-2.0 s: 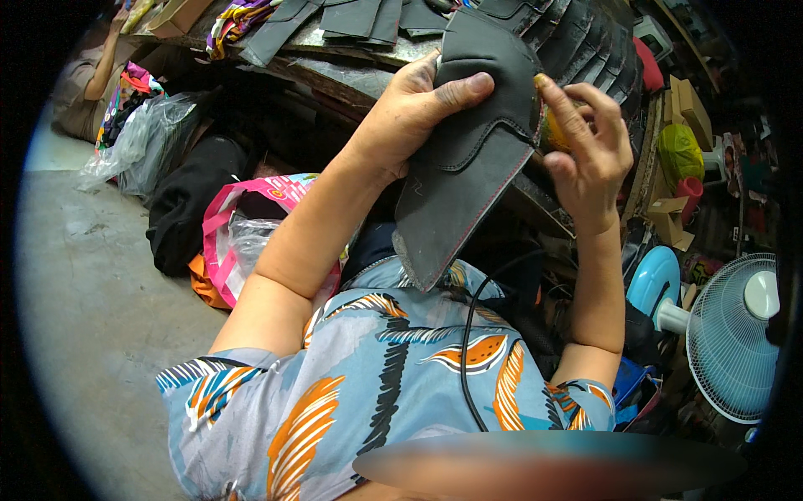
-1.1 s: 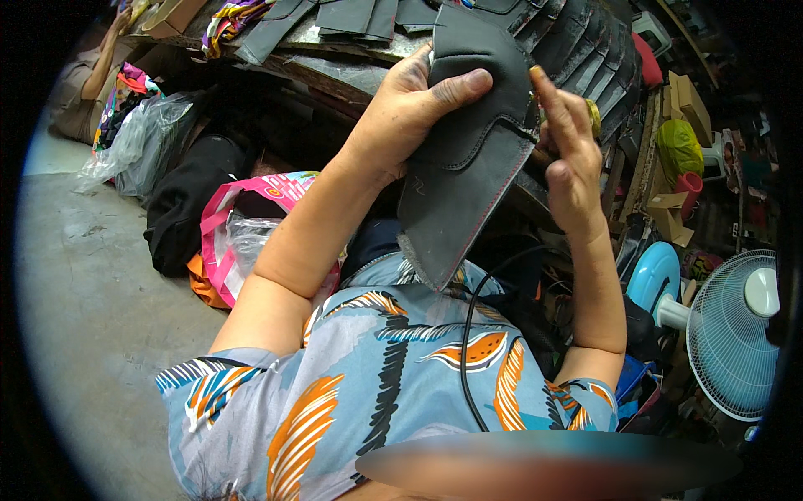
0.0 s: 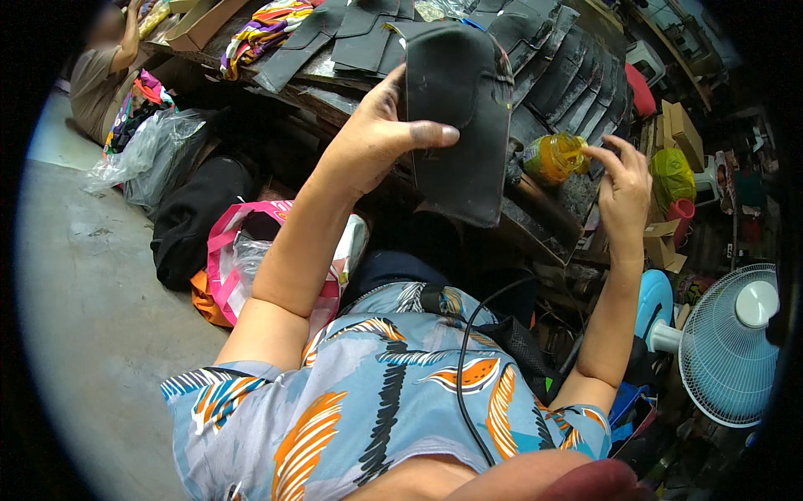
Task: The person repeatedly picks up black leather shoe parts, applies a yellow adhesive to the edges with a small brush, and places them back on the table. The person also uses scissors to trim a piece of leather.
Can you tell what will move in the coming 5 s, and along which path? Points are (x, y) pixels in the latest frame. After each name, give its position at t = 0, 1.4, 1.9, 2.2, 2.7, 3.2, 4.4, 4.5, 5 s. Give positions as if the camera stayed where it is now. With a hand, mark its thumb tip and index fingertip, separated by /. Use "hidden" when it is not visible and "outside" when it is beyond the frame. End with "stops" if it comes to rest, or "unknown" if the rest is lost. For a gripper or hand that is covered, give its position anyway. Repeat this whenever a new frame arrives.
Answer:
black leather shoe upper: (459, 115) (488, 106) (415, 40) (384, 2) outside outside outside stops
left hand: (453, 136)/(447, 73) (493, 100)/(487, 67) (404, 74)/(389, 8) (348, 15)/outside outside outside (451, 97)/(445, 72) stops
right hand: (609, 172)/(593, 153) (532, 207)/(501, 185) (600, 192)/(605, 168) (590, 186)/(598, 174) (591, 189)/(598, 180) (591, 192)/(598, 183) (594, 179)/(599, 170) stops

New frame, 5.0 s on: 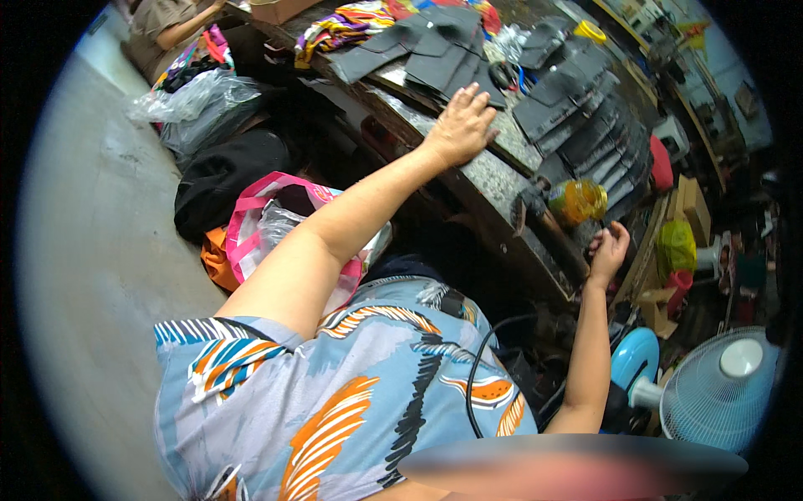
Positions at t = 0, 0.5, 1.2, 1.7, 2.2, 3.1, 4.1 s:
black leather shoe upper: (442, 50) (442, 50) (463, 59) (472, 113) (473, 131) (499, 196) (517, 205)
left hand: (497, 130)/(493, 110) (495, 126)/(490, 103) (463, 124)/(465, 118) (497, 96)/(458, 68) (486, 116)/(489, 93) (503, 178)/(504, 165) (525, 185)/(533, 167)
right hand: (606, 229)/(612, 222) (606, 230)/(613, 221) (604, 230)/(610, 221) (603, 229)/(609, 218) (614, 207)/(597, 187) (604, 216)/(599, 179) (569, 222)/(564, 187)

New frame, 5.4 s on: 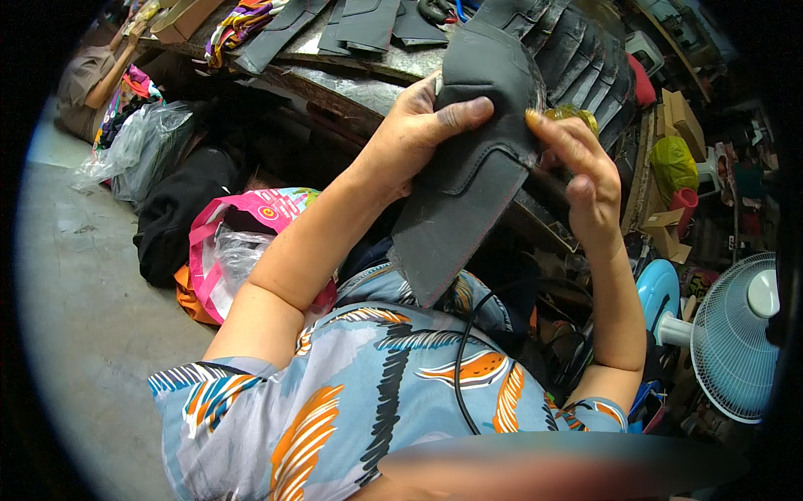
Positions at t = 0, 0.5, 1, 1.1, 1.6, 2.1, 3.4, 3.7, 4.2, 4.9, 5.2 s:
black leather shoe upper: (470, 157) (462, 154) (456, 149) (451, 150) (461, 140) (480, 149) (451, 106) (452, 117) (473, 106) (493, 109) (493, 99)
left hand: (489, 106)/(489, 85) (480, 98)/(478, 82) (466, 99)/(466, 82) (459, 100)/(460, 80) (467, 118)/(467, 85) (490, 126)/(491, 88) (452, 134)/(449, 68) (460, 103)/(448, 58) (473, 132)/(468, 64) (504, 116)/(493, 73) (504, 103)/(495, 61)
right hand: (579, 187)/(530, 119) (527, 214)/(528, 131) (554, 194)/(536, 147) (596, 148)/(578, 123) (606, 124)/(593, 114) (663, 138)/(548, 91) (574, 142)/(582, 114) (573, 144)/(584, 121) (582, 151)/(597, 125) (595, 145)/(543, 74) (647, 139)/(536, 103)

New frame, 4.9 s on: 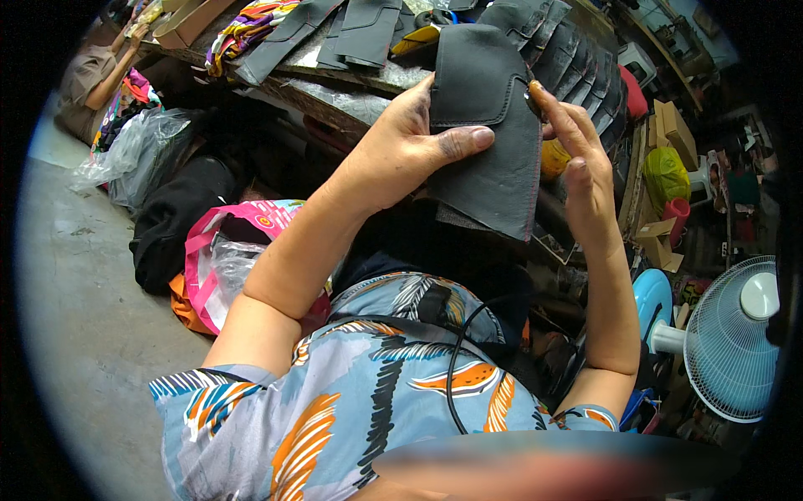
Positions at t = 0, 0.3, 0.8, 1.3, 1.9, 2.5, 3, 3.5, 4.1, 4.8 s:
black leather shoe upper: (487, 125) (487, 116) (473, 83) outside outside outside outside outside outside outside
left hand: (496, 134)/(487, 91) (497, 121)/(489, 79) (475, 89)/(471, 58) outside outside outside outside outside outside unknown
right hand: (585, 160)/(535, 91) (636, 152)/(528, 119) (547, 266)/(515, 199) (598, 164)/(599, 147) (598, 161)/(593, 144) (599, 170)/(593, 150) (601, 169)/(595, 151) (600, 169)/(595, 150) (592, 165)/(587, 147) (596, 157)/(589, 137)

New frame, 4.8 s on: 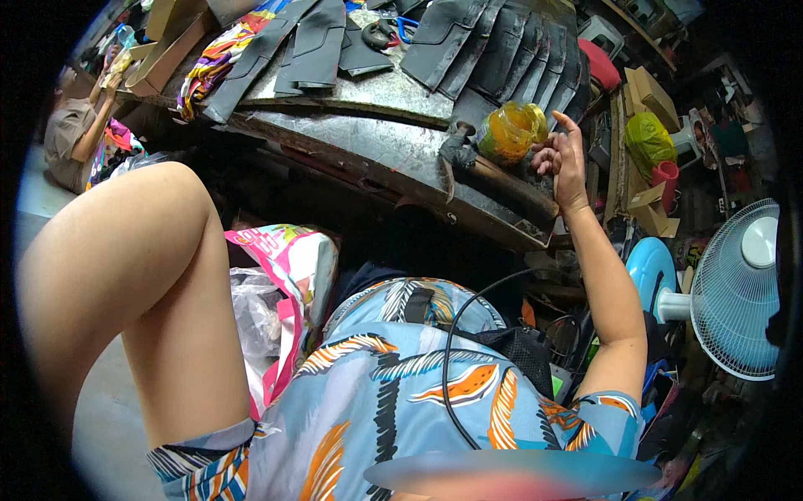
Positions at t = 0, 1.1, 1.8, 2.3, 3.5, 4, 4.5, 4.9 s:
black leather shoe upper: (258, 53) (272, 22) (382, 116) (387, 115) (424, 165) (433, 171) (428, 173) (421, 175)
left hand: (169, 7)/outside (270, 42)/(224, 35) (353, 142)/(346, 116) (366, 84)/(360, 85) (409, 148)/(414, 124) (413, 154)/(419, 124) (413, 139)/(422, 119) (403, 127)/(412, 111)
right hand: (562, 133)/(554, 115) (569, 132)/(558, 113) (571, 132)/(559, 113) (563, 133)/(557, 114) (534, 156)/(552, 129) (549, 135)/(505, 95) (537, 169)/(485, 134) (500, 213)/(465, 172)

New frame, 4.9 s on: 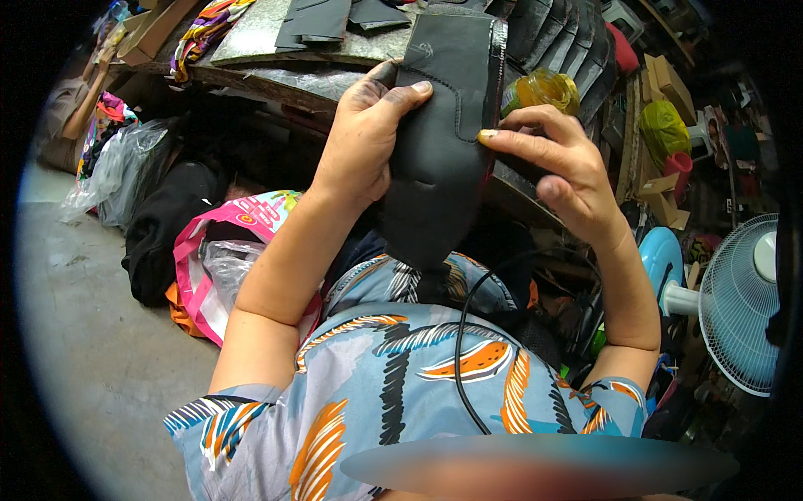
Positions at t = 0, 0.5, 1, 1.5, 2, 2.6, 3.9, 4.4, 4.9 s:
black leather shoe upper: (445, 138) (456, 137) (449, 150) (442, 145) (441, 143) (436, 120) (461, 78) (456, 58) (340, 18)
left hand: (426, 83)/(435, 67) (473, 138)/(452, 78) (457, 122)/(444, 66) (444, 100)/(438, 61) (444, 100)/(435, 60) (429, 182)/(410, 60) (476, 46)/(462, 7) (466, 34)/outside outside
right hand: (539, 189)/(493, 139) (531, 105)/(513, 65) (583, 121)/(517, 74) (524, 184)/(509, 92) (506, 177)/(508, 87) (535, 118)/(549, 78) (585, 250)/(504, 109) (653, 251)/(554, 116) (592, 130)/(571, 115)

